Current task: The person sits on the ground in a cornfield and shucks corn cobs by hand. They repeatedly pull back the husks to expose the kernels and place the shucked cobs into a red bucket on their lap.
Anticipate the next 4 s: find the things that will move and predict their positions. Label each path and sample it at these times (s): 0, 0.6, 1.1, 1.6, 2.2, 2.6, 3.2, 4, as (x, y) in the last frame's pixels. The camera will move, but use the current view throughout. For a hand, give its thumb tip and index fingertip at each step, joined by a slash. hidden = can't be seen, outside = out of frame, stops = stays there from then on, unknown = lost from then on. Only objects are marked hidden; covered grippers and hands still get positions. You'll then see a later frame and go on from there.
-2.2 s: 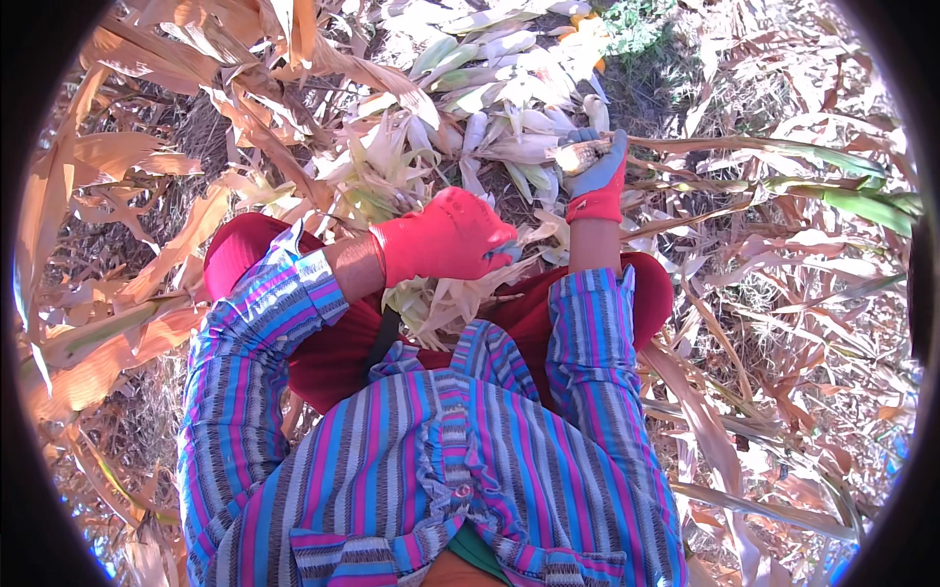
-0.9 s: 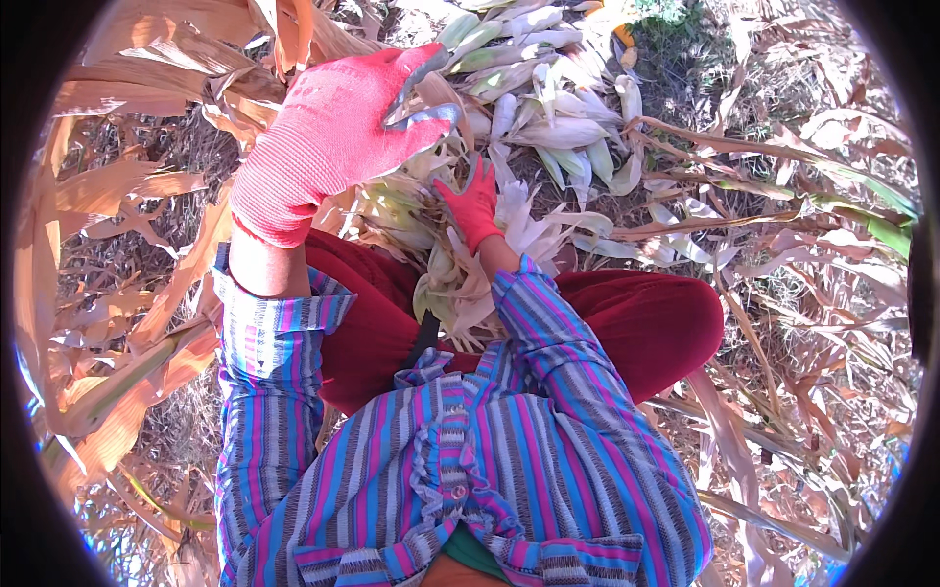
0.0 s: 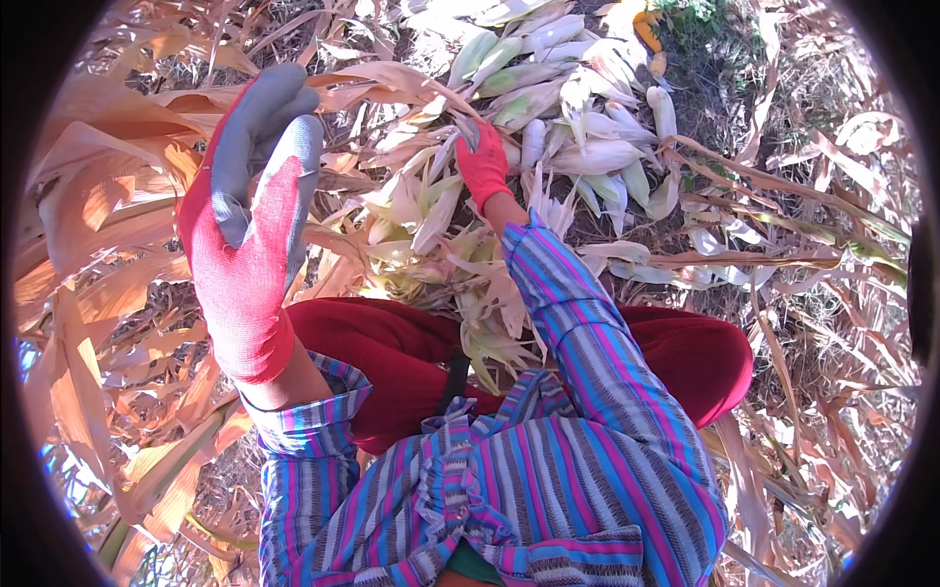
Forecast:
yellow corn ear with split greenish husk: hidden hidden (526, 110) (616, 218) (587, 218) (599, 233) (586, 214) (569, 219)
left hand: (300, 131)/(282, 77) (273, 113)/(280, 84) (419, 149)/(383, 90) (596, 283)/(590, 201) (592, 274)/(588, 230) (580, 291)/(572, 216) (553, 261)/(541, 182) (571, 228)/(573, 213)
right hand: (461, 135)/(477, 120) (423, 136)/(432, 120) (513, 97)/(484, 91) (741, 176)/(698, 182) (781, 232)/(757, 199) (623, 229)/(615, 207) (627, 229)/(614, 235) (569, 254)/(552, 245)

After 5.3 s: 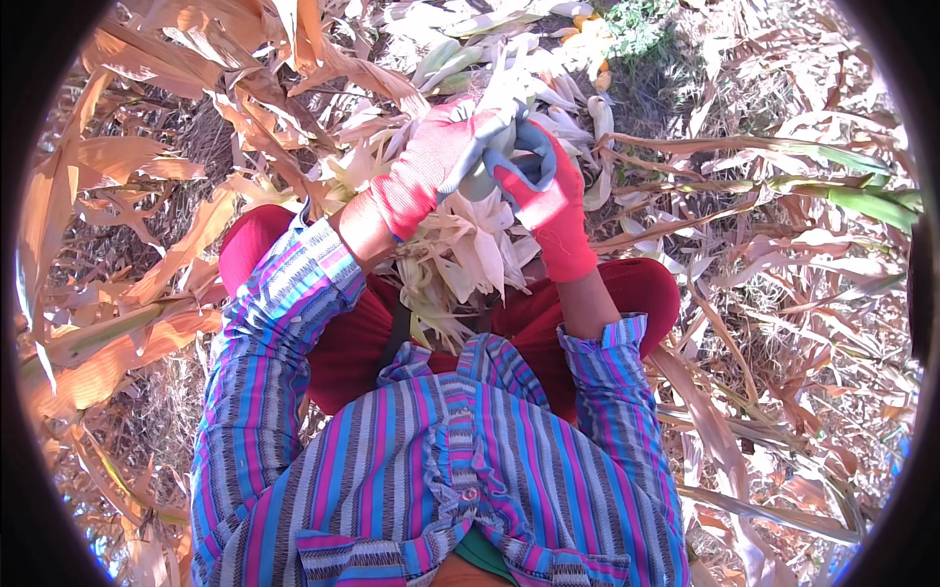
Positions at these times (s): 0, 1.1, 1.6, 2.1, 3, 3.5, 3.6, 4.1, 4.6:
yellow corn ear with split greenish husk: (492, 139) (444, 124) (418, 102) (475, 105) (520, 130) (515, 136) (517, 136) (516, 137) (519, 148)
left hand: (497, 122)/(501, 118) (419, 68)/(446, 72) (386, 37)/(410, 35) (492, 110)/(500, 108) (506, 160)/(489, 114) (488, 159)/(489, 100) (491, 158)/(493, 99) (510, 184)/(497, 129) (520, 198)/(522, 184)
right hand: (496, 163)/(518, 131) (508, 177)/(499, 168) (544, 155)/(551, 121) (482, 179)/(472, 181) (563, 140)/(544, 137) (553, 148)/(536, 148) (553, 147)/(536, 150) (560, 148)/(545, 150) (571, 150)/(553, 157)

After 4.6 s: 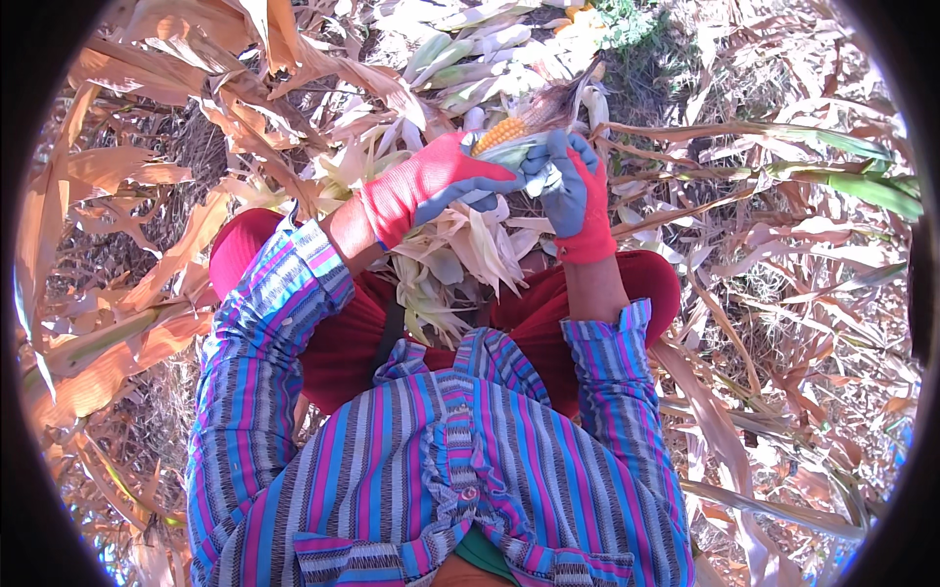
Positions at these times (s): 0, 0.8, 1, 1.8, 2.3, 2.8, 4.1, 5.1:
yellow corn ear with split greenish husk: (508, 139) (515, 127) (517, 143) (431, 112) (415, 115) (452, 154) (460, 196) hidden
bunch of loose pale corn husks: (482, 242) (482, 242) (482, 242) (482, 242) (482, 242) (482, 242) (482, 242) (466, 198)
left hand: (510, 190)/(512, 175) (477, 140)/(499, 77) (501, 178)/(512, 103) (378, 27)/(416, 38) (398, 29)/(420, 43) (475, 102)/(459, 95) (476, 106)/(455, 85) outside
right hand: (561, 139)/(543, 147) (593, 130)/(564, 106) (583, 139)/(558, 110) (544, 165)/(523, 190) (539, 128)/(551, 109) (433, 191)/(435, 187) (463, 182)/(436, 187) (476, 187)/(522, 191)

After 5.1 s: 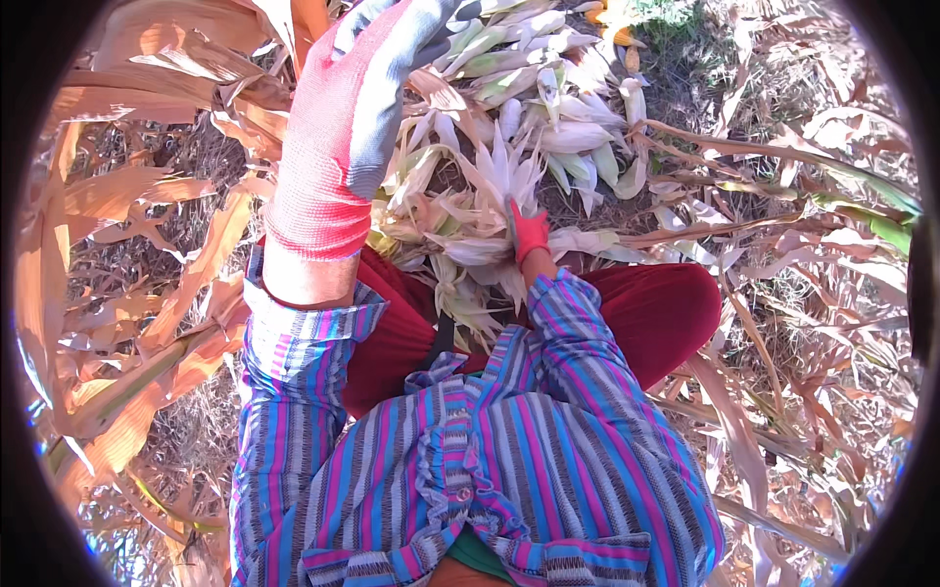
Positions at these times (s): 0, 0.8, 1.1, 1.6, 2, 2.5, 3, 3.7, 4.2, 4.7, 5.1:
corn ear in pale white husk: (470, 117) (470, 117) (470, 117) (460, 105) (448, 131) (612, 153) (784, 230) (726, 200) (654, 125) (577, 62) (495, 156)
bunch of loose pale corn husks: (499, 198) (386, 190) (398, 167) (398, 167) (398, 167) hidden hidden hidden hidden hidden hidden
left hand: outside outside outside outside outside (517, 104)/(521, 97) (554, 188)/(552, 145) (550, 210)/(538, 145) (553, 177)/(523, 110) (484, 80)/(497, 82) (479, 78)/(500, 74)
right hand: (507, 183)/(553, 187) (398, 170)/(392, 176) (480, 139)/(491, 134) (452, 138)/(476, 124) (449, 157)/(458, 157) (574, 142)/(544, 138) (591, 169)/(587, 137) (575, 155)/(567, 135) (594, 135)/(576, 128) (518, 189)/(505, 202) (592, 133)/(567, 143)

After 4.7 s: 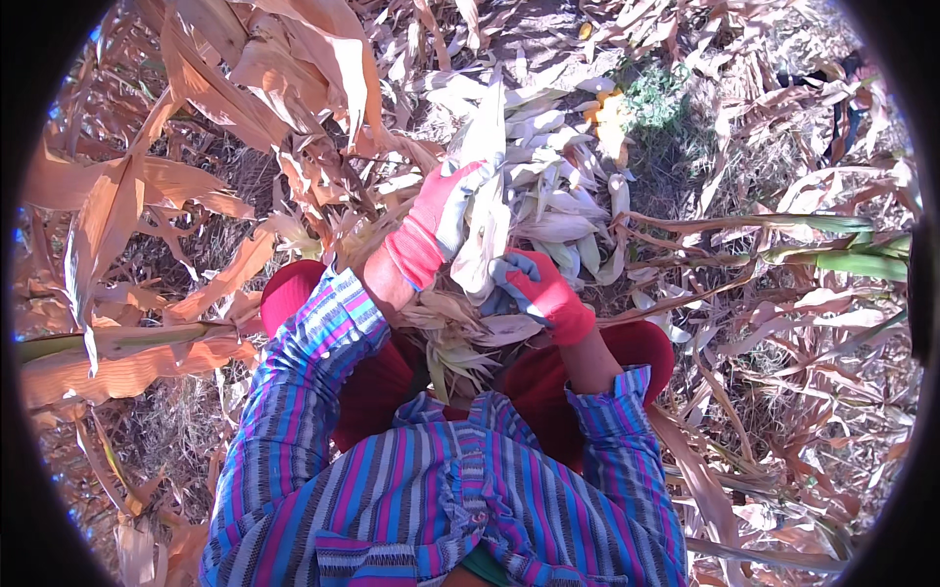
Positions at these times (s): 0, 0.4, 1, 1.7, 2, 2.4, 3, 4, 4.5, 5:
corn ear in pale white husk: (482, 169) (474, 200) (490, 199) (460, 221) (505, 225) (543, 233) (523, 195) (529, 204) (482, 205) (502, 218)
left hand: (489, 171)/(499, 173) (485, 169)/(503, 167) (474, 157)/(493, 161) (478, 179)/(492, 178) (485, 220)/(495, 215) (524, 222)/(535, 224) (499, 189)/(514, 187) (493, 186)/(504, 190) (478, 176)/(490, 181) (499, 188)/(517, 194)
right hand: (507, 259)/(496, 271) (568, 217)/(548, 225) (520, 250)/(534, 212) (494, 263)/(520, 214) (517, 242)/(510, 235) (556, 252)/(552, 224) (557, 224)/(551, 206) (591, 226)/(552, 217) (504, 263)/(516, 209) (556, 226)/(529, 251)

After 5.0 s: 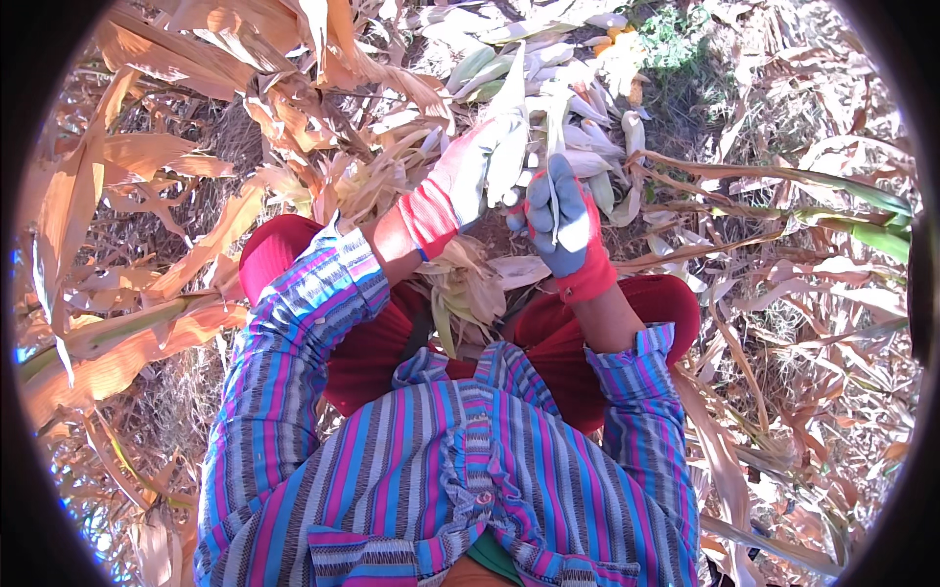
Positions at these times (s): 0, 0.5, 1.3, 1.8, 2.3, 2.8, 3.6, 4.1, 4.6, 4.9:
corn ear in pale white husk: (507, 135) (532, 154) (543, 160) (548, 167) (544, 172) (556, 160) (514, 160) (499, 151) (530, 162) (515, 159)
left hand: (503, 117)/(524, 124) (528, 143)/(556, 167) (543, 207)/(539, 164) (516, 209)/(519, 140) (531, 215)/(545, 162) (547, 189)/(561, 139) (530, 94)/(525, 85) (503, 69)/(498, 90) (569, 114)/(575, 106) (510, 76)/(508, 86)
right hand: (570, 161)/(540, 188) (590, 143)/(545, 139) (579, 148)/(564, 145) (594, 151)/(584, 156) (606, 156)/(594, 166) (588, 163)/(576, 163) (558, 120)/(543, 127) (531, 176)/(528, 165) (586, 139)/(572, 144) (543, 160)/(536, 151)

